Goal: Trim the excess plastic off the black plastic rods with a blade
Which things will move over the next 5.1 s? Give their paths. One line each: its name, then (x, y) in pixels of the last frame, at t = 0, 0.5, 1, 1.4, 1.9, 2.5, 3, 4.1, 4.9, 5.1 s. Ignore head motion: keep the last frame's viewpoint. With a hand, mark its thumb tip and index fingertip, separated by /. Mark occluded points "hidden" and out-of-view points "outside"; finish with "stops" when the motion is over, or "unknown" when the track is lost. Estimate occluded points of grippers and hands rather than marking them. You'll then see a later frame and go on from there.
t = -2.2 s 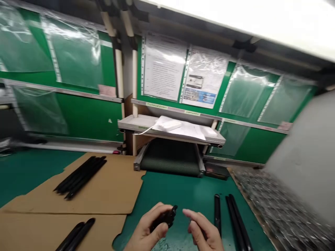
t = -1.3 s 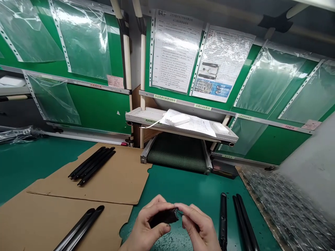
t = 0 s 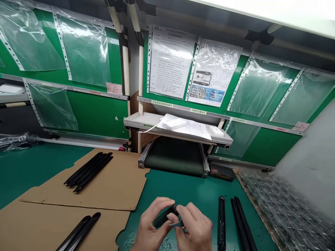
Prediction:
black plastic rod: (161, 219) (150, 194) (148, 204) (147, 206) (146, 206) (148, 203) (145, 203) (141, 200) (149, 206) (147, 207)
pink-handled craft knife: (181, 224) (171, 236) (162, 248) (170, 241) (172, 241) (172, 227) (172, 235) (180, 235) (169, 231) (176, 218)
left hand: (171, 216)/(172, 203) (154, 181)/(158, 178) (156, 186)/(155, 190) (157, 188)/(155, 192) (155, 186)/(154, 190) (151, 187)/(156, 187) (147, 186)/(152, 187) (144, 185)/(148, 185) (153, 188)/(157, 193) (149, 187)/(155, 192)

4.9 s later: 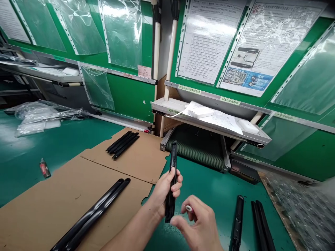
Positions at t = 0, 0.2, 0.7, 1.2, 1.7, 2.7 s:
black plastic rod: (172, 183) (170, 183) (170, 181) (165, 180) (167, 180) (169, 181)
pink-handled craft knife: (191, 210) (198, 200) (197, 221) (185, 230) (189, 216) (194, 219)
left hand: (175, 168)/(179, 174) (172, 167)/(177, 172) (172, 166)/(176, 172) (168, 164)/(173, 174) (169, 165)/(173, 181) (169, 165)/(178, 163)
right hand: (177, 205)/(186, 215) (184, 200)/(190, 213) (166, 227)/(186, 230) (171, 221)/(180, 234) (181, 216)/(180, 208) (186, 213)/(187, 225)

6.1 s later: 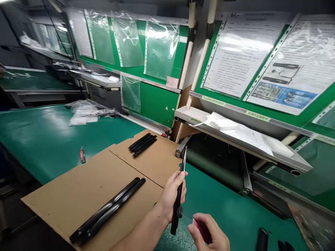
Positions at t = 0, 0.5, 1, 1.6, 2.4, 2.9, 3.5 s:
black plastic rod: (180, 190) (185, 194) (179, 184) (180, 193) (182, 193) (188, 197) (183, 194)
pink-handled craft knife: hidden (203, 221) (222, 206) (214, 208) (199, 222) (202, 220) (200, 226)
left hand: (184, 171)/(185, 176) (191, 176)/(193, 182) (196, 186)/(193, 193) (194, 189)/(192, 192) (184, 167)/(191, 179) (188, 169)/(195, 185) (184, 168)/(190, 181)

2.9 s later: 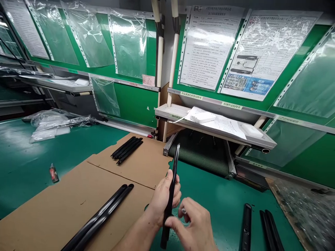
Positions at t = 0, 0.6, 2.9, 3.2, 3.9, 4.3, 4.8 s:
black plastic rod: (171, 195) (165, 192) (167, 198) (174, 195) (177, 205) (181, 203) (179, 201)
pink-handled craft knife: (186, 213) (185, 219) (193, 207) (204, 210) (198, 207) (211, 198) (203, 201)
left hand: (169, 167)/(178, 181) (165, 167)/(173, 178) (180, 202)/(173, 209) (178, 193)/(174, 204) (184, 206)/(171, 207) (193, 210)/(188, 213) (184, 202)/(179, 207)
right hand: (168, 214)/(183, 220) (181, 214)/(173, 213) (180, 234)/(195, 221) (184, 246)/(202, 225) (187, 210)/(200, 214) (185, 197)/(198, 200) (189, 197)/(193, 208)

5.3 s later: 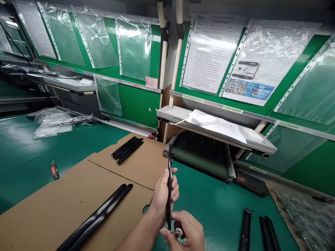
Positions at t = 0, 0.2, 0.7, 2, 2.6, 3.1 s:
black plastic rod: (170, 187) (168, 187) (168, 186) (179, 178) (154, 176) (159, 176)
pink-handled craft knife: (192, 214) (187, 218) (182, 225) (212, 186) (193, 215) (194, 210)
left hand: (169, 168)/(176, 171) (168, 166)/(175, 172) (167, 166)/(174, 173) (184, 183)/(183, 184) (158, 180)/(165, 170) (163, 182)/(169, 172)

